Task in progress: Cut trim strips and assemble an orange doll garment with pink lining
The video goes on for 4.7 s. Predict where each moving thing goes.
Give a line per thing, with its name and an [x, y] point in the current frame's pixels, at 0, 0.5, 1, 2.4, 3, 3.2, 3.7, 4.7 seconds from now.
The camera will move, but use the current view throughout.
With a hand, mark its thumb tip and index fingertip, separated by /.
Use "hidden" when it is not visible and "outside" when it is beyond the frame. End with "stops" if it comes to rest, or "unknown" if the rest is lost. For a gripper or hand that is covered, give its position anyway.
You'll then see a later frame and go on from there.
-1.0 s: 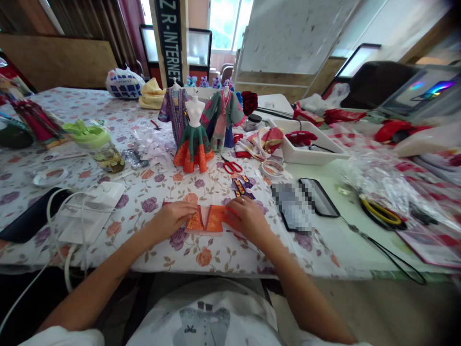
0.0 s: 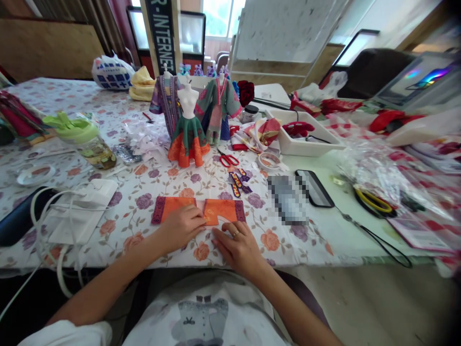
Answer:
left hand: [205, 226]/[205, 226] [204, 224]/[204, 225] [201, 223]/[203, 223] [205, 243]/[205, 225] [173, 218]/[183, 212] [184, 227]/[192, 220] [193, 231]/[198, 220] [193, 213]/[194, 194]
right hand: [217, 239]/[212, 231] [217, 242]/[212, 230] [217, 242]/[213, 230] [212, 248]/[213, 225] [213, 246]/[213, 225] [213, 246]/[213, 225] [215, 238]/[215, 220] [205, 218]/[206, 197]

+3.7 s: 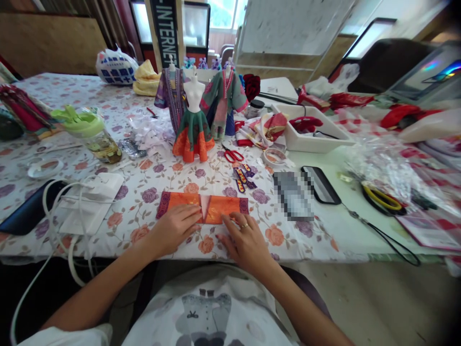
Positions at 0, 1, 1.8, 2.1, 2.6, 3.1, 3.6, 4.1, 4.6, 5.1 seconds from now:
white tape roll: [274, 157] [274, 157] [274, 157] [274, 157] [274, 157] [276, 155] [288, 128] [293, 127] [285, 134] [285, 138]
purple and orange trim strips: [244, 178] [244, 178] [244, 178] [245, 176] [238, 170] [243, 175] stops
left hand: [198, 224]/[203, 214] [198, 207]/[199, 189] [191, 208]/[190, 191] [209, 208]/[214, 192] [229, 212]/[234, 199] [223, 200]/[228, 191] [221, 184]/[228, 175] [269, 145]/[264, 142] [278, 143]/[282, 140] [277, 136]/[276, 138]
right hand: [220, 232]/[220, 214] [210, 212]/[211, 191] [216, 213]/[215, 193] [245, 190]/[239, 179] [236, 170]/[232, 171] [272, 157]/[272, 155] [297, 128]/[297, 132] [301, 130]/[300, 133] [297, 136]/[293, 139] [295, 140]/[291, 143]

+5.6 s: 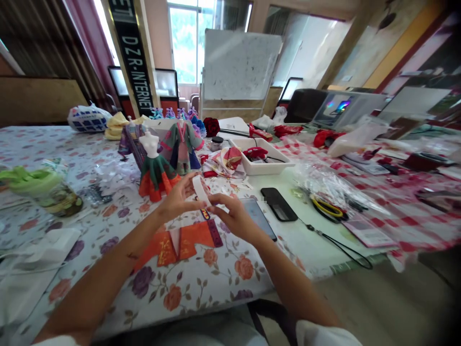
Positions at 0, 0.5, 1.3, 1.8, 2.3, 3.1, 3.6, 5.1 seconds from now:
white tape roll: [200, 191] [164, 243] [167, 244] [168, 238] [172, 240] [168, 233] [169, 243] [178, 241]
left hand: [205, 199]/[201, 172] [161, 212]/[173, 206] [175, 233]/[177, 210] [165, 213]/[186, 223] [160, 224]/[166, 213] [164, 227]/[165, 216] [171, 228]/[171, 216] [175, 243]/[186, 228]
right hand: [210, 206]/[204, 203] [178, 247]/[176, 244] [187, 257]/[175, 242] [184, 253]/[179, 243] [184, 252]/[177, 245] [189, 257]/[183, 238] [178, 258]/[173, 243] [202, 244]/[200, 227]

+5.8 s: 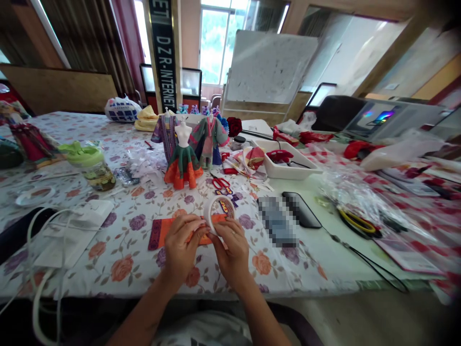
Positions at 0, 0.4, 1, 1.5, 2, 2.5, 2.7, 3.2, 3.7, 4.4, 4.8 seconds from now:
orange doll garment with pink lining: [169, 231] [169, 231] [169, 231] [169, 231] [169, 231] [169, 231] [169, 231] [193, 230] [193, 230] [195, 232] [193, 224]
white tape roll: [221, 214] [221, 218] [221, 218] [222, 226] [219, 229] [265, 224] [272, 237] [229, 225] [233, 221] [229, 198] [222, 200]
left hand: [204, 226]/[207, 223] [208, 226]/[206, 228] [204, 230]/[208, 228] [203, 228]/[206, 230] [195, 233]/[195, 236] [147, 217]/[148, 215] [158, 231]/[159, 225] [158, 246]/[159, 243] [158, 240]/[159, 242] [174, 228]/[175, 228] [169, 226]/[170, 221]
right hand: [214, 233]/[208, 229] [215, 237]/[209, 234] [216, 238]/[208, 234] [211, 244]/[208, 235] [212, 238]/[209, 230] [273, 224]/[278, 223] [274, 230]/[286, 220] [216, 237]/[215, 225] [221, 228]/[221, 220] [226, 200]/[216, 191] [215, 205]/[216, 193]

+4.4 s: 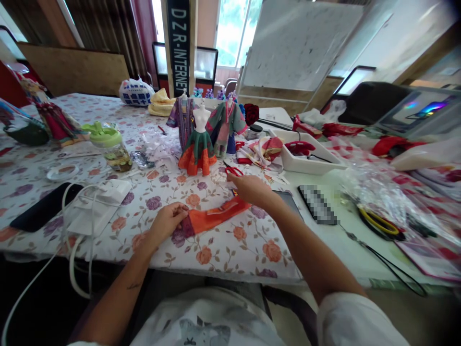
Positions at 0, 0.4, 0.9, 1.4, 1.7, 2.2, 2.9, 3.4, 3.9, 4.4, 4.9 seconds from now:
orange doll garment with pink lining: [210, 217] [208, 210] [206, 209] [212, 209] [213, 208] [226, 204] [225, 219] [219, 224] stops
white tape roll: [245, 187] [237, 189] [230, 191] [240, 191] [245, 192] [270, 190] [248, 192] [234, 194] [233, 200] [239, 197] [234, 199]
left hand: [190, 212]/[190, 212] [184, 210]/[185, 205] [183, 205]/[186, 204] [196, 211]/[200, 205] [203, 194]/[208, 198] [219, 228]/[237, 224] [212, 240]/[216, 212] [226, 197]/[221, 185] [221, 191]/[219, 192] [217, 195]/[219, 191] [212, 195]/[211, 196]
right hand: [242, 189]/[232, 180] [229, 194]/[231, 182] [224, 194]/[220, 187] [236, 180]/[244, 175] [239, 183]/[248, 179] [258, 186]/[267, 181] [244, 189]/[243, 186] [229, 202]/[227, 194] [225, 207]/[222, 193] [228, 206]/[225, 194] [227, 204]/[226, 196]

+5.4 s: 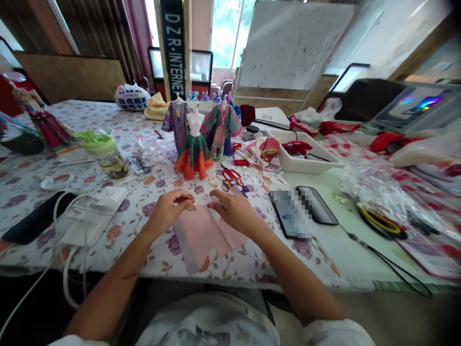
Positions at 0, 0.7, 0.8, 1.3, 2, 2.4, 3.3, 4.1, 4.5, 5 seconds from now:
white tape roll: [219, 202] [216, 211] [216, 210] [218, 196] [233, 221] [232, 223] [228, 220] [229, 220] [233, 216] [230, 219]
left hand: [194, 199]/[195, 200] [189, 209]/[189, 210] [186, 211]/[186, 211] [178, 202]/[178, 203] [193, 249]/[191, 254] [190, 253]/[187, 260] [188, 257]/[184, 266] [186, 251]/[184, 259] [187, 240]/[185, 248] [187, 253]/[184, 260]
right hand: [212, 204]/[210, 198] [210, 217]/[207, 213] [209, 219]/[205, 214] [206, 203]/[206, 199] [224, 235]/[223, 235] [222, 241]/[223, 240] [220, 244]/[218, 241] [220, 241]/[219, 239] [226, 232]/[220, 231] [223, 241]/[220, 239]

